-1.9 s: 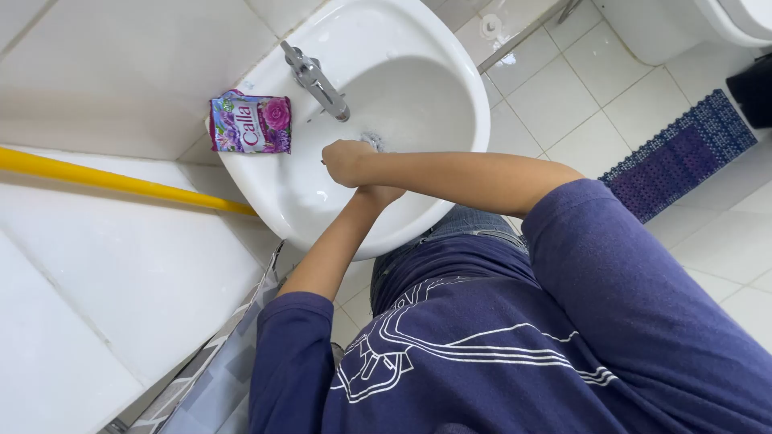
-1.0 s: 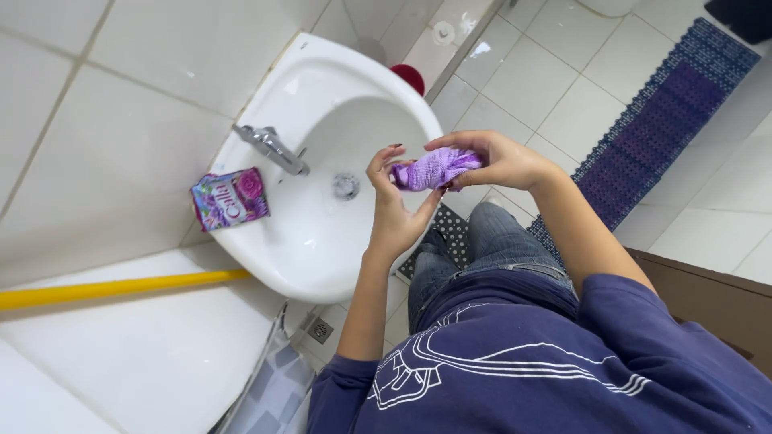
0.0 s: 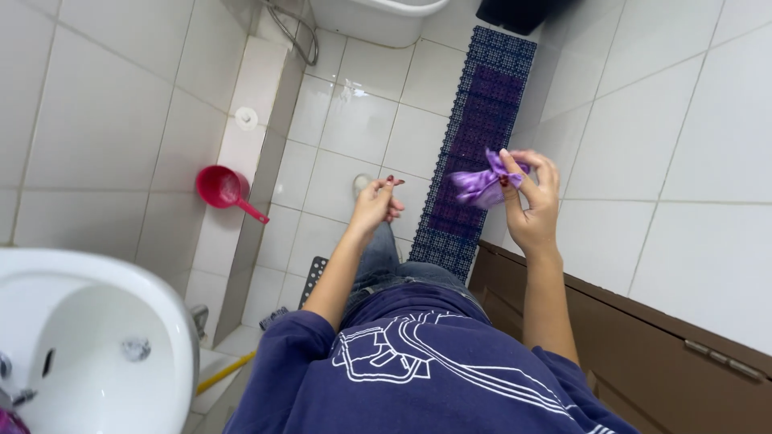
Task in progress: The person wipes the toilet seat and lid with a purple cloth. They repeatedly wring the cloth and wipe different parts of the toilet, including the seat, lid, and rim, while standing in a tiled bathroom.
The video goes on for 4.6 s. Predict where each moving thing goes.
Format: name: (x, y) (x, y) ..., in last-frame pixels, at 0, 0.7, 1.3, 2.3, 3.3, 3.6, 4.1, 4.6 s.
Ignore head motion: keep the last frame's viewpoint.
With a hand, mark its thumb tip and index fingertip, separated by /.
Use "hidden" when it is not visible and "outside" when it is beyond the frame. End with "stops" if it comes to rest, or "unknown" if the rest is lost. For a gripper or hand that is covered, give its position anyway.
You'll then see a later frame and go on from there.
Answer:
purple striped cloth: (485, 183) (601, 181) (708, 99) (716, 106) outside outside (638, 59) outside
left hand: (391, 180)/(399, 185) (582, 194)/(586, 169) (666, 152)/(658, 134) (662, 119)/(656, 109) (575, 92)/(552, 83) (568, 87)/(547, 82) (563, 88)/(545, 83) (558, 90)/(541, 84)
right hand: (500, 178)/(500, 156) (652, 134)/(651, 126) (728, 101)/(738, 98) outside outside outside (622, 81)/(619, 63) outside

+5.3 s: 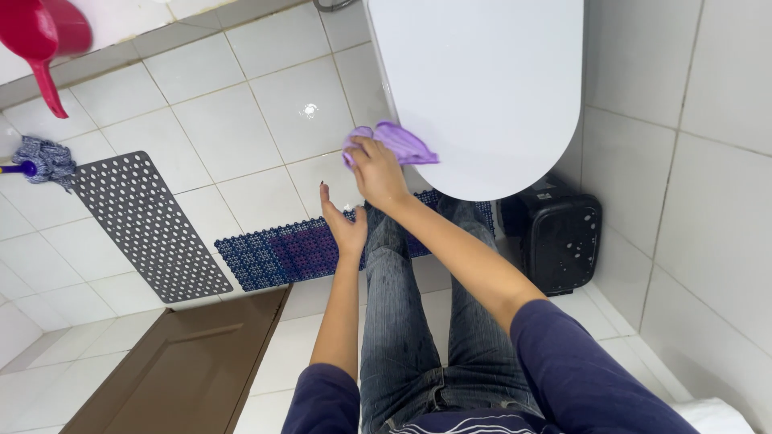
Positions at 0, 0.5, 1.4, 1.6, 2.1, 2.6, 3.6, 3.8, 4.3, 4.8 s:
purple striped cloth: (393, 145) (366, 144) (335, 204) (321, 203) (350, 235) (301, 292) (373, 303) (372, 286) (309, 242) (255, 205)
left hand: (358, 207)/(322, 186) (342, 179)/(322, 148) (279, 197)/(333, 166) (269, 174)/(302, 139) (343, 243)/(282, 219) (218, 277)/(317, 253) (453, 410)/(387, 369) (466, 359)/(401, 329) (405, 222)/(377, 212) (156, 180)/(199, 201)
right hand: (353, 162)/(348, 151) (418, 131)/(414, 119) (304, 229)/(322, 196) (294, 258)/(307, 222) (384, 178)/(356, 198) (291, 355)/(306, 337) (310, 216)/(363, 258) (276, 250)/(342, 266) (273, 190)/(327, 206) (283, 257)/(223, 200)

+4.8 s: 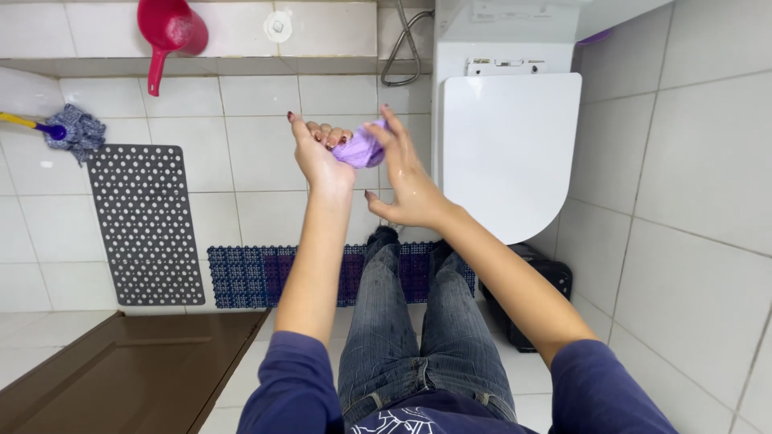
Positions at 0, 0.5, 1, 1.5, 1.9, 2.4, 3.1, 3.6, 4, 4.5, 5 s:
purple striped cloth: (361, 147) (369, 171) (369, 227) (348, 170) (365, 184) (352, 194) (379, 270) (377, 179) (395, 167) (395, 166) (385, 214)
left hand: (287, 113)/(312, 137) (368, 132)/(380, 178) (410, 221)/(405, 252) (282, 137)/(308, 153) (313, 151)/(337, 172) (353, 155)/(360, 190) (388, 202)/(377, 249) (344, 132)/(363, 154) (375, 170)/(366, 145) (358, 171)/(354, 170) (402, 217)/(373, 172)
right hand: (366, 191)/(367, 121) (369, 182)/(384, 186) (377, 289)/(395, 282) (368, 198)/(349, 176) (375, 176)/(355, 161) (354, 211)/(356, 208) (372, 299)/(395, 280) (382, 209)/(375, 188) (419, 166)/(418, 139) (455, 197)/(451, 163) (392, 231)/(388, 209)

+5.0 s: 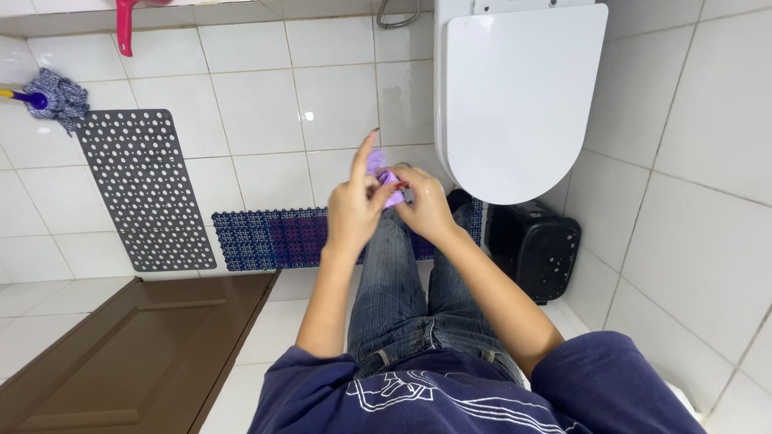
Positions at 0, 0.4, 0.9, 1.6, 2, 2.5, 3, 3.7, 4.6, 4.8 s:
purple striped cloth: (384, 178) (390, 146) (415, 151) (436, 174) (445, 183) (468, 186) (410, 241) (442, 232) (407, 183) (438, 188)
left hand: (401, 182)/(368, 134) (394, 191)/(359, 131) (419, 160)/(401, 127) (384, 156)/(420, 153) (434, 145)/(439, 132) (453, 190)/(453, 150) (418, 158)/(454, 172) (486, 316)/(459, 281) (427, 232)/(435, 218) (438, 223)/(439, 189)
right hand: (392, 196)/(386, 173) (383, 201)/(374, 177) (444, 141)/(467, 122) (408, 172)/(426, 155) (457, 181)/(467, 189) (477, 164)/(464, 167) (382, 222)/(406, 221) (414, 191)/(439, 221) (388, 160)/(389, 181) (451, 153)/(428, 158)

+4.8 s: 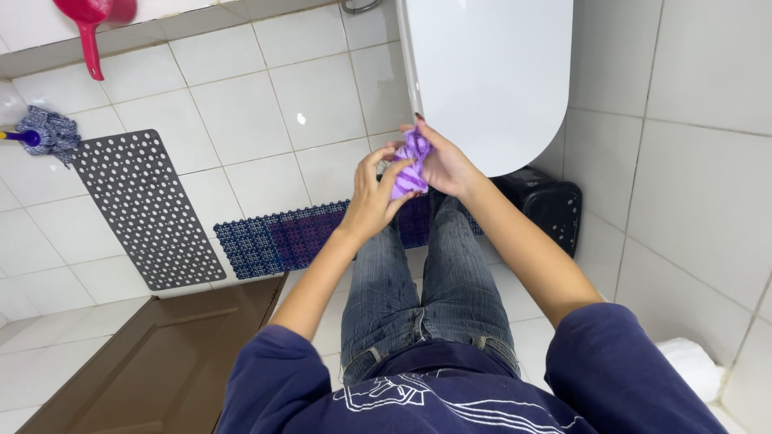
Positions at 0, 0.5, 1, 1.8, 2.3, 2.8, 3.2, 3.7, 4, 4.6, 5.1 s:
purple striped cloth: (410, 165) (447, 181) (535, 142) (667, 135) outside (680, 140) (675, 84) (561, 96) (529, 105) (520, 90) outside
left hand: (418, 201)/(410, 166) (413, 165)/(416, 174) (446, 162)/(454, 168) (585, 158)/(571, 125) (607, 124)/(598, 104) (603, 136)/(578, 142) (559, 118)/(556, 112) (497, 153)/(501, 144) (473, 140)/(473, 137) (456, 116)/(432, 97) (433, 108)/(414, 96)
right hand: (416, 127)/(395, 135) (468, 176)/(470, 172) (582, 157)/(581, 159) outside outside outside outside (654, 119)/(657, 118) (606, 122)/(605, 124) (527, 121)/(527, 93) (539, 16)/outside

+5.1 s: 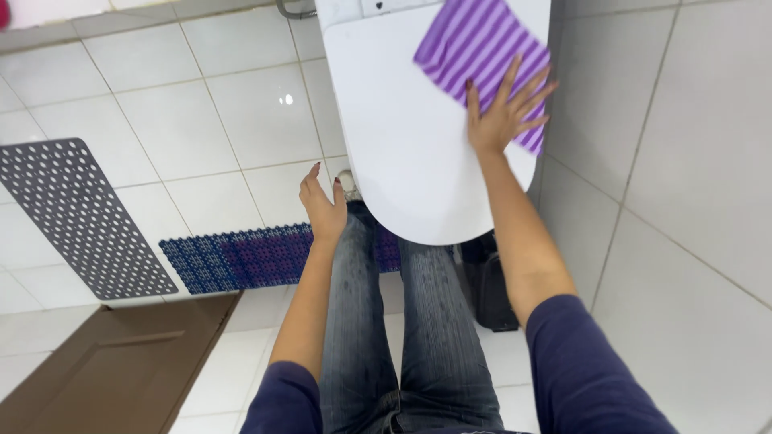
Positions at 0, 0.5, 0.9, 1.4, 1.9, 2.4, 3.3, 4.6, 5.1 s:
purple striped cloth: (485, 63) (352, 97) (494, 184) (420, 99) (455, 217) (470, 114) hidden hidden hidden
left hand: (338, 182)/(317, 165) (318, 196)/(301, 182) (318, 199)/(306, 182) (314, 208)/(303, 192) (318, 206)/(308, 191) (312, 211)/(301, 198) (296, 200)/(282, 188) (295, 205)/(286, 191) (293, 212)/(281, 199)
right hand: (469, 79)/(522, 54) (344, 127)/(345, 88) (474, 197)/(511, 169) (390, 101)/(410, 64) (443, 237)/(450, 210) (447, 105)/(480, 74) unknown

